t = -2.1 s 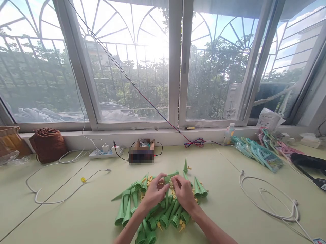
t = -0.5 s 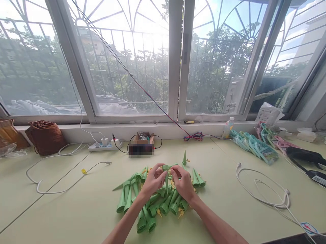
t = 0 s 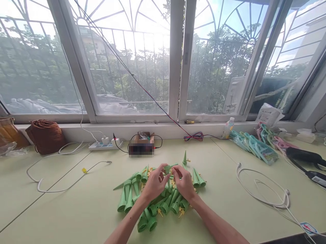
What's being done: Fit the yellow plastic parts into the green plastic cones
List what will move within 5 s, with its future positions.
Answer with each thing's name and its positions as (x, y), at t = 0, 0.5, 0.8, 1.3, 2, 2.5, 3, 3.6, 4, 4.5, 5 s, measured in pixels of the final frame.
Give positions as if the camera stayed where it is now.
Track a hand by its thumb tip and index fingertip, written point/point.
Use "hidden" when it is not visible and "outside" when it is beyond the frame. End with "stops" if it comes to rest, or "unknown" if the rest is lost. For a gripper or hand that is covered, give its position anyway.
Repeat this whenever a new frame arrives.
green plastic cone: (168, 176) (167, 174) (167, 171) stops

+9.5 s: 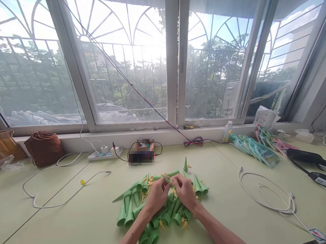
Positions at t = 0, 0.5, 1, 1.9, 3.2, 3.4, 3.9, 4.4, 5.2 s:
green plastic cone: (167, 180) (168, 179) (161, 174) (171, 175) (192, 169) stops
small yellow plastic valve: (171, 180) (171, 180) (166, 173) (175, 174) hidden hidden hidden hidden hidden
left hand: (172, 182)/(173, 181) (172, 182)/(172, 184) (163, 172)/(162, 181) (169, 179)/(170, 172) (169, 179)/(173, 180) (169, 179)/(172, 181) (170, 179)/(172, 183) stops
right hand: (173, 178)/(171, 184) (174, 177)/(172, 183) (175, 175)/(174, 182) (174, 178)/(172, 179) (188, 166)/(187, 166) (190, 165)/(189, 167) (189, 169)/(190, 172) (188, 166)/(189, 175) (189, 177)/(189, 180)

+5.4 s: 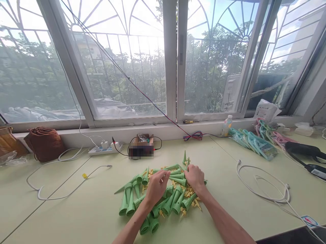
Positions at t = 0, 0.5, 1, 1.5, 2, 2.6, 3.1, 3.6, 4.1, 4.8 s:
green plastic cone: (183, 169) (184, 167) (167, 171) (162, 170) (162, 170) (161, 170) (163, 172) stops
left hand: (169, 173)/(172, 177) (169, 173)/(172, 178) (170, 173)/(171, 175) (164, 166)/(165, 169) (162, 166)/(163, 171) (162, 165)/(161, 172) (164, 166)/(162, 173) (165, 167)/(164, 174) stops
right hand: (187, 171)/(188, 173) (186, 169)/(186, 173) (169, 175)/(170, 176) (180, 168)/(178, 166) (181, 171)/(176, 166) (175, 176)/(172, 174) (172, 180)/(171, 182) (173, 181)/(170, 181) (175, 181)/(171, 183) (176, 182)/(171, 182)

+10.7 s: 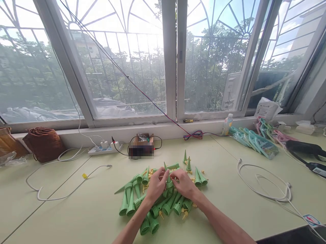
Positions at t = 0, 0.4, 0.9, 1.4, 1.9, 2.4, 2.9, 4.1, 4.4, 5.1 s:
left hand: (170, 171)/(167, 178) (170, 172)/(167, 177) (170, 171)/(168, 176) (171, 172)/(168, 176) (168, 169)/(167, 174) (167, 168)/(169, 170) stops
right hand: (173, 178)/(170, 181) (173, 178)/(170, 181) (173, 173)/(171, 177) (174, 170)/(173, 172) (175, 169)/(173, 169) (175, 169)/(173, 169) (175, 169)/(173, 170) (174, 169)/(173, 170) (173, 171)/(171, 171) (173, 171)/(171, 171)

